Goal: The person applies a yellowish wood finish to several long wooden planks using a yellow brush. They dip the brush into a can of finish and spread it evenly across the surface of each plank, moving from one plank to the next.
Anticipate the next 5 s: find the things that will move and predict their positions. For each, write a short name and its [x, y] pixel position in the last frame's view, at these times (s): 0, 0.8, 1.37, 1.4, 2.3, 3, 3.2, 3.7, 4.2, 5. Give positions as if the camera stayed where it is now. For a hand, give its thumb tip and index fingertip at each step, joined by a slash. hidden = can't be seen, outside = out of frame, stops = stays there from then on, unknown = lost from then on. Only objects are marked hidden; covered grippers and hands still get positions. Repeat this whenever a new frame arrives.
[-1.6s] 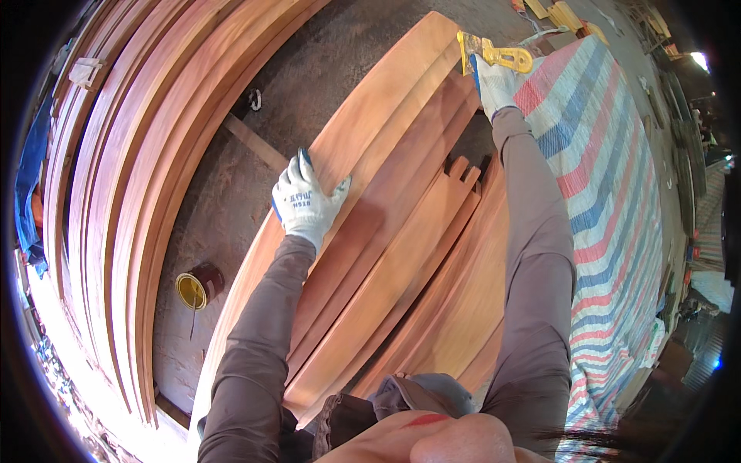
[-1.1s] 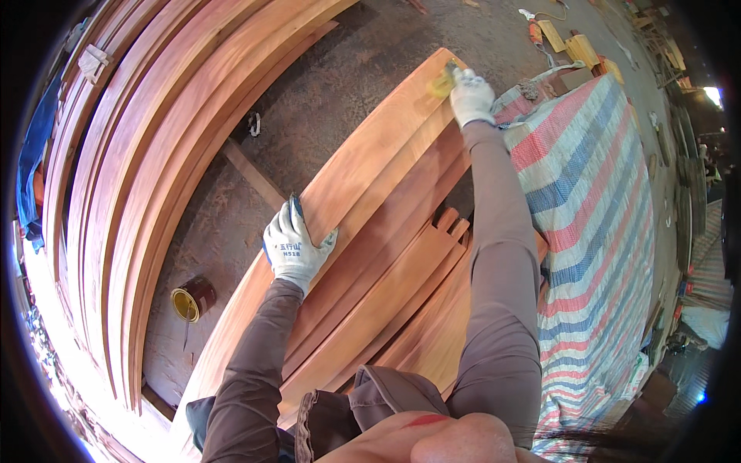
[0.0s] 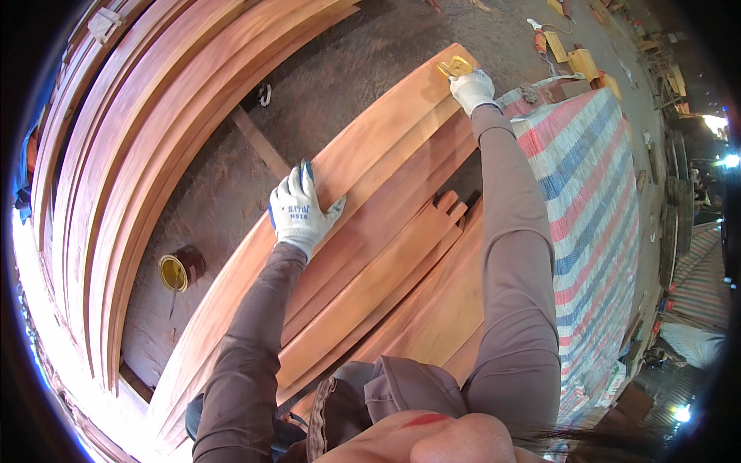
yellow-handled putty knife: [456, 69] [329, 214] [464, 114] [463, 115] [413, 151] [409, 97] [379, 145] [398, 170] [405, 174] [333, 175]
left hand: [336, 201]/[303, 163] [254, 233]/[247, 224] [239, 252]/[236, 246] [238, 252]/[235, 246] [234, 257]/[231, 249] [241, 254]/[236, 246] [244, 248]/[239, 242] [233, 268]/[223, 261] [229, 272]/[219, 264] [236, 268]/[223, 257]
right hand: [448, 77]/[460, 77] [329, 214]/[326, 207] [458, 108]/[452, 96] [457, 108]/[451, 96] [406, 139]/[403, 135] [406, 107]/[409, 101] [369, 151]/[366, 140] [382, 151]/[379, 140] [393, 158]/[387, 149] [333, 184]/[326, 171]

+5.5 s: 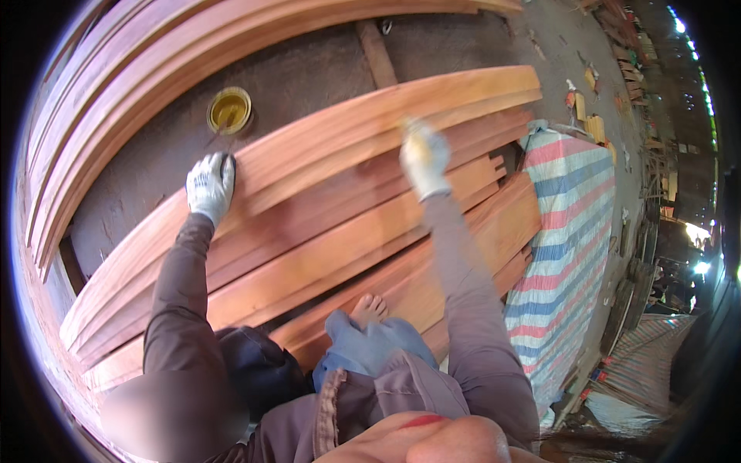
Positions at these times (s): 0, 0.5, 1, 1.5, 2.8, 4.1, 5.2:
yellow-handled putty knife: [416, 139] [388, 159] [417, 136] [441, 113] [342, 186] [413, 129] [349, 126]
left hand: [230, 162]/[225, 160] [232, 163]/[228, 161] [232, 161]/[227, 158] [233, 162]/[229, 158] [237, 157]/[233, 157] [233, 160]/[230, 158] [208, 95]/[211, 103]
right hand: [409, 133]/[404, 124] [382, 151]/[376, 141] [409, 121]/[406, 114] [435, 113]/[435, 104] [343, 169]/[336, 157] [408, 120]/[400, 110] [324, 142]/[330, 134]

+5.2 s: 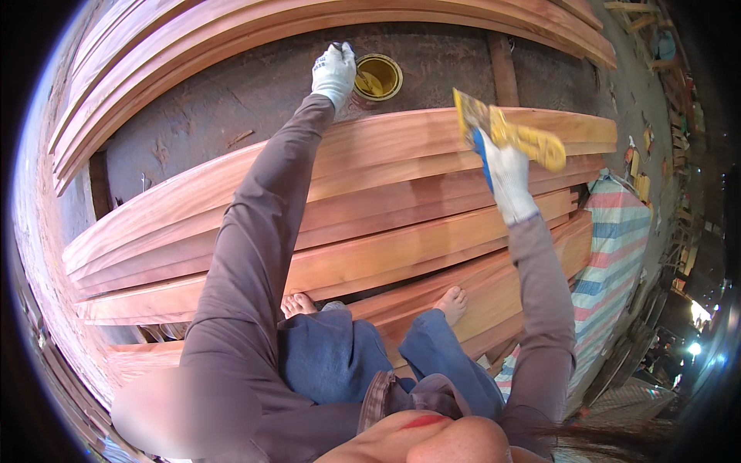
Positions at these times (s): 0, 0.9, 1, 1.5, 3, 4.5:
yellow-handled putty knife: [502, 131] [417, 79] [425, 82] [505, 142] [397, 141] [422, 193]
open tin of yellow finish: [375, 81] [375, 81] [375, 81] [358, 70] [375, 71] [375, 71]
left hand: [349, 43]/[343, 54] [358, 31]/[356, 37] [361, 35]/[359, 41] [360, 78]/[354, 83] [217, 325]/[211, 333] [307, 316]/[309, 304]
right hand: [478, 136]/[479, 130] [393, 84]/[393, 78] [402, 82]/[397, 77] [497, 142]/[497, 130] [404, 151]/[400, 134] [416, 183]/[409, 175]

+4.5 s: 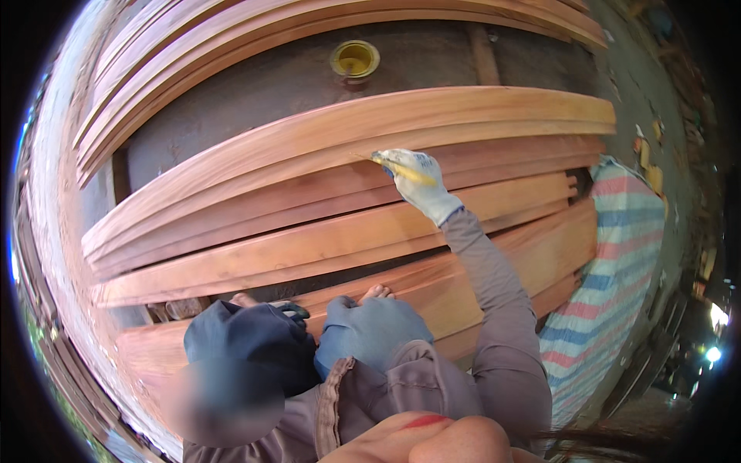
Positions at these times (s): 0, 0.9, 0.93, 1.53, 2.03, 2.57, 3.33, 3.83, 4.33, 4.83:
yellow-handled putty knife: [399, 169] [439, 115] [435, 107] [270, 147] [415, 145] [243, 189] [269, 196] [249, 147] [152, 215] [252, 150]
left hand: [293, 288]/[297, 278] [195, 315]/[184, 318] [195, 315]/[184, 318] [200, 313]/[191, 315] [206, 314]/[198, 316] [206, 316]/[199, 317] [196, 316]/[185, 317] [182, 324]/[171, 328] stops
right hand: [393, 160]/[387, 151] [424, 116]/[430, 118] [421, 112]/[429, 115] [271, 151]/[273, 138] [386, 144]/[399, 147] [251, 189]/[247, 172] [261, 174]/[260, 168] [250, 157]/[254, 146] [164, 206]/[165, 200] [249, 163]/[256, 156]

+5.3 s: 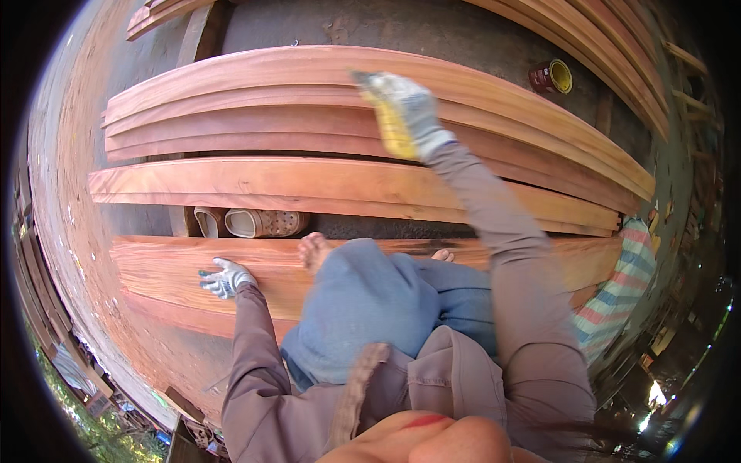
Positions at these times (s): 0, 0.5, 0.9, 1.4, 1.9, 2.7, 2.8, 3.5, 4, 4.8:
yellow-handled putty knife: [386, 113] [418, 141] [471, 112] [397, 115] [407, 128] [270, 102] [246, 102] [362, 119] [334, 62] [249, 118]
left hand: [213, 260]/[201, 275] [272, 247]/[261, 234] [183, 258]/[172, 270] [188, 256]/[176, 266] [187, 259]/[175, 271] [192, 259]/[179, 270] [193, 260]/[181, 271] [192, 259]/[179, 269] [194, 262]/[181, 271] [189, 258]/[177, 268]
right hand: [382, 97]/[374, 81] [422, 126]/[416, 112] [457, 108]/[464, 100] [395, 93]/[389, 80] [410, 107]/[409, 96] [287, 98]/[289, 93] [263, 99]/[262, 88] [366, 104]/[360, 89] [339, 72]/[341, 66] [261, 116]/[257, 107]

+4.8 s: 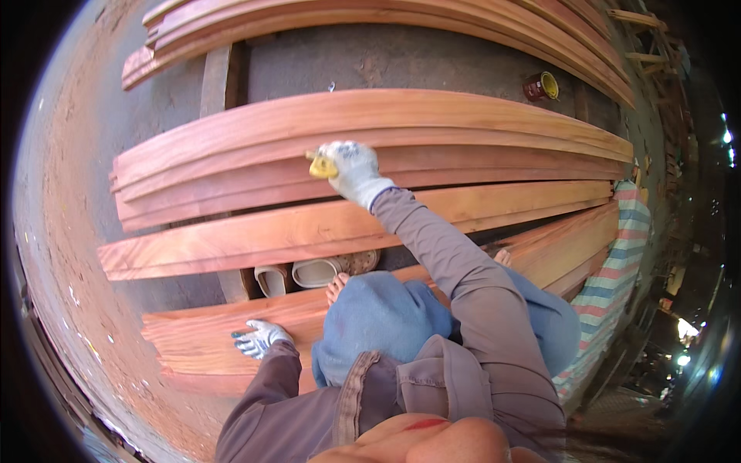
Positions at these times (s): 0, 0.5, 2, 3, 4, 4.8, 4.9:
yellow-handled putty knife: [321, 164] [520, 202] [533, 193] [432, 229] [312, 216] [251, 246] [257, 243]
open tin of yellow finish: [541, 87] [541, 87] [527, 60] [221, 244] [225, 252] stops
thin stirring stick: hidden [577, 112] hidden [208, 272] [189, 288] [171, 303] [172, 287]
left hand: [246, 323]/[232, 337] [243, 244]/[220, 237] [508, 63]/[504, 67] [211, 252]/[215, 252] [179, 271]/[190, 264] [182, 282]/[189, 278] [185, 272]/[190, 268]
right hand: [335, 161]/[328, 153] [529, 196]/[529, 182] [539, 189]/[542, 180] [419, 229]/[419, 210] [301, 229]/[299, 217] [239, 253]/[237, 247] [244, 248]/[241, 242]

